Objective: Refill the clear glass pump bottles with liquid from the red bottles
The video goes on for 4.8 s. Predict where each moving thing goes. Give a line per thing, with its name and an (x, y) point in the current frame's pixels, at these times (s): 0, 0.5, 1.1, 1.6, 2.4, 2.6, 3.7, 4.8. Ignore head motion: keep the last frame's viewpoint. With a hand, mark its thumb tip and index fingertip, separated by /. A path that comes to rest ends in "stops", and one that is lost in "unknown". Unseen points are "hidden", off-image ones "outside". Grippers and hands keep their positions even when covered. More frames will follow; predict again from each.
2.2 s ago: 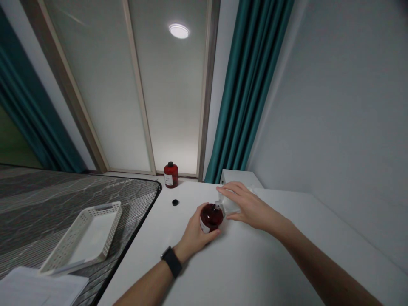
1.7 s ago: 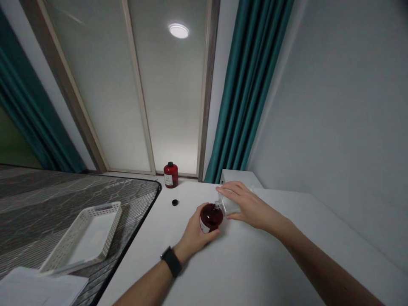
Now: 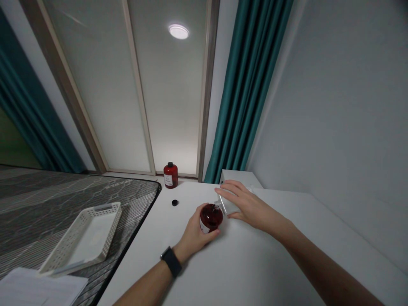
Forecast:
clear square glass bottle: (229, 203) (230, 203) (230, 204) (232, 206) (232, 215) (233, 213) (233, 193) (211, 182)
left hand: (217, 231)/(209, 205) (217, 231)/(210, 205) (218, 232)/(210, 205) (217, 233)/(210, 207) (215, 230)/(212, 207) (217, 229)/(212, 207) (206, 196)/(207, 193) (210, 181)/(209, 178)
right hand: (228, 215)/(213, 191) (229, 215)/(213, 192) (228, 215)/(214, 191) (229, 217)/(225, 188) (235, 214)/(236, 204) (238, 212)/(238, 203) (230, 200)/(238, 187) (229, 204)/(224, 195)

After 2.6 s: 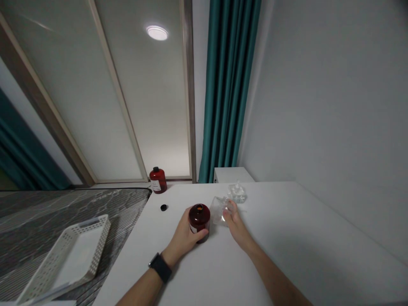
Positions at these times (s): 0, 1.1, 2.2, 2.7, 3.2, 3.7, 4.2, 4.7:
open red bottle with white label: (200, 222) (206, 221) (206, 221) (206, 208) (206, 204) stops
clear square glass bottle: (221, 211) (219, 191) (197, 183) (194, 180) (198, 179) (202, 181) stops
left hand: (205, 229)/(200, 208) (192, 197)/(193, 194) (195, 182)/(195, 178) (193, 180)/(193, 176) (195, 179)/(195, 174) (199, 181)/(198, 174) (200, 182)/(201, 170) (200, 185)/(200, 169)
right hand: (224, 209)/(225, 200) (216, 198)/(224, 184) (214, 203)/(208, 194) (208, 212)/(202, 195) (210, 185)/(209, 180) (207, 181)/(205, 173) (208, 181)/(208, 173) (209, 183)/(211, 173)

